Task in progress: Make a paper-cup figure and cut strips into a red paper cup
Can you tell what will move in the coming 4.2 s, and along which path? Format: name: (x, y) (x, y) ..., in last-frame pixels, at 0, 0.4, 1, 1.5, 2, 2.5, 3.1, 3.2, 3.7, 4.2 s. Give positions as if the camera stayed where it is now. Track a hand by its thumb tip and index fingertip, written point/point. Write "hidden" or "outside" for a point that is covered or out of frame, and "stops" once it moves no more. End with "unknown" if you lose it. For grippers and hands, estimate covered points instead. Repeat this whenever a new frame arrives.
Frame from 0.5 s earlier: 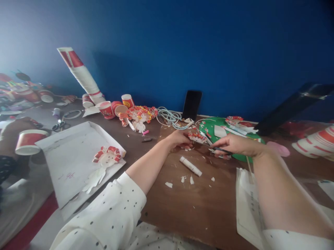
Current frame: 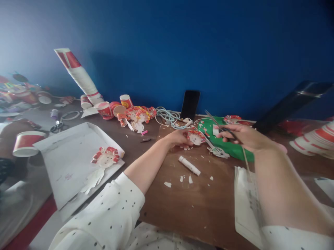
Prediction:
round paper figure head with red fringe: (195, 138) (193, 130) (194, 125) (187, 122) (178, 117) stops
black-handled scissors: (209, 135) (207, 127) (206, 128) (202, 130) (193, 143) (192, 141) stops
left hand: (194, 144)/(195, 134) (189, 135)/(188, 130) (189, 129)/(187, 126) (184, 125)/(182, 125) (177, 121)/(174, 122) stops

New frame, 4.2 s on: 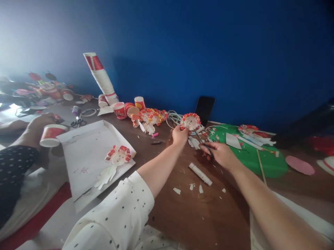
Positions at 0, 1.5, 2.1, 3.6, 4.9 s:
round paper figure head with red fringe: (191, 122) (189, 123) (192, 124) (207, 133) (205, 134)
black-handled scissors: (205, 147) (204, 148) (225, 135) hidden (238, 150)
left hand: (188, 126)/(187, 126) (189, 127)/(187, 127) (190, 129)/(188, 128) (205, 136)/(201, 136) (203, 137)/(200, 136)
right hand: (200, 146)/(198, 147) (198, 148)/(197, 147) (220, 139)/(221, 135) (207, 140)/(209, 137) (207, 141)/(207, 143)

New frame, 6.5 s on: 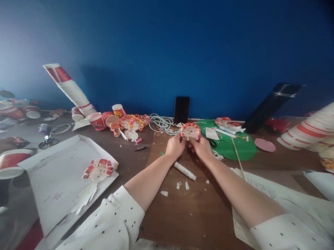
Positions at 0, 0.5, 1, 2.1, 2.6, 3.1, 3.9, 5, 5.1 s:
right hand: (189, 137)/(190, 139) (188, 137)/(190, 140) (187, 136)/(188, 139) (189, 135)/(193, 132) (193, 133)/(193, 135) (192, 133)/(195, 135) (188, 137)/(190, 140) stops

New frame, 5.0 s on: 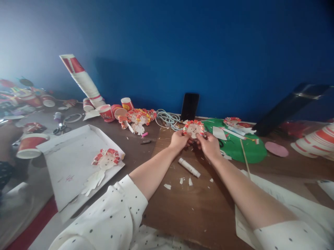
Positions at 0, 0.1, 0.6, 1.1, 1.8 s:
round paper figure head with red fringe: (194, 128) (194, 128) (193, 128) (212, 122) (207, 120)
right hand: (196, 133)/(198, 137) (196, 133)/(197, 137) (194, 134)/(195, 136) (202, 129)/(202, 129) (196, 133)/(194, 133)

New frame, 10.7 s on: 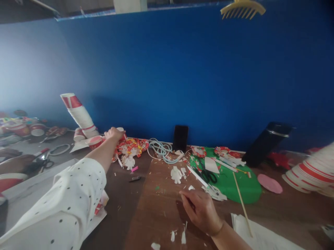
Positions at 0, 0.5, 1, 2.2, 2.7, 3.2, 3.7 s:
red paper cup: (121, 135) (145, 128) (174, 172) (166, 163) stops
red paper cup: hidden (149, 138) (183, 189) (236, 170) (310, 227) stops
left hand: (126, 130)/(116, 131) (139, 118)/(139, 121) (168, 159)/(172, 161) (165, 162)/(155, 156) (168, 163)/(158, 157) (169, 165)/(161, 158) (167, 163)/(162, 159)
right hand: (184, 198)/(180, 194) (184, 197)/(180, 193) (188, 199)/(183, 190) (219, 171)/(222, 170) (208, 178)/(205, 174) (207, 175)/(208, 171) (199, 173)/(198, 164)

